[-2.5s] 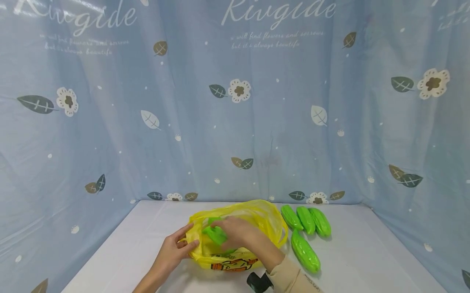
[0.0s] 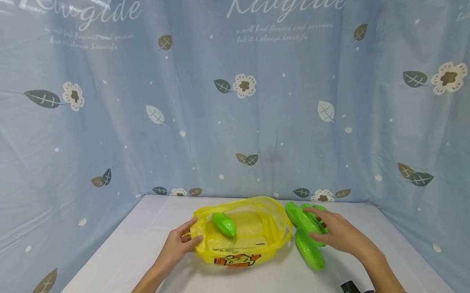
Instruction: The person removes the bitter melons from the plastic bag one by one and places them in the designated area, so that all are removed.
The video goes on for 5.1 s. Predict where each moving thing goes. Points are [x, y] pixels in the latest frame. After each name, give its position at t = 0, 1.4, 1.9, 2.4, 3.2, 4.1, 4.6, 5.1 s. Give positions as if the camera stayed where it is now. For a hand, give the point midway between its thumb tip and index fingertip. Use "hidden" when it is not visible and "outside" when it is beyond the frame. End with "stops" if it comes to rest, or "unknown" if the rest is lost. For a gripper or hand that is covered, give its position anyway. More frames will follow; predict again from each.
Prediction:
green bitter melon: [308, 224] [332, 242] [333, 249] [330, 249] [325, 246] stops
right hand: [306, 224] [326, 237] [327, 246] [324, 245] [319, 242] [319, 240] [318, 238] [313, 230]

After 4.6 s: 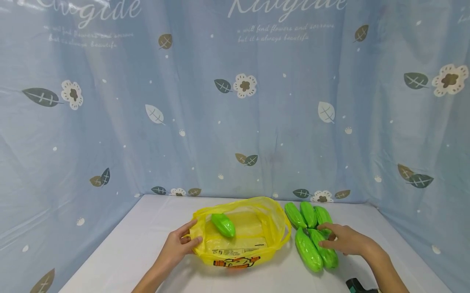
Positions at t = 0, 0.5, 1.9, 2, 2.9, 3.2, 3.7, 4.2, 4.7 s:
right hand: [318, 239] [313, 231] [266, 221] [263, 222] [246, 222] [239, 223] [226, 226] [219, 227] [216, 226]

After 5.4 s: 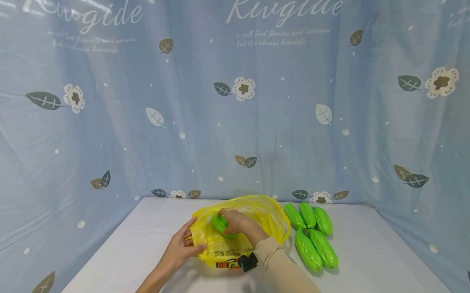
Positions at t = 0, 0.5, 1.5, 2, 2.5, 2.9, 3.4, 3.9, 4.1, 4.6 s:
green bitter melon: [222, 226] [223, 227] [230, 233] [238, 224] [250, 221] [262, 220] [281, 220] [301, 220] [307, 221] [318, 225]
right hand: [218, 227] [219, 230] [224, 234] [233, 226] [245, 222] [257, 220] [277, 218] [297, 220] [304, 222] [315, 225]

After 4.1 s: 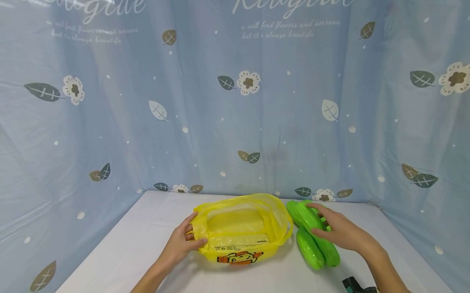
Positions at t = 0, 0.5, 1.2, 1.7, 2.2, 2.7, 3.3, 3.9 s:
green bitter melon: [311, 220] [322, 224] [339, 234] [345, 246] [346, 250] [343, 249] stops
right hand: [308, 221] [319, 224] [334, 230] [338, 240] stops

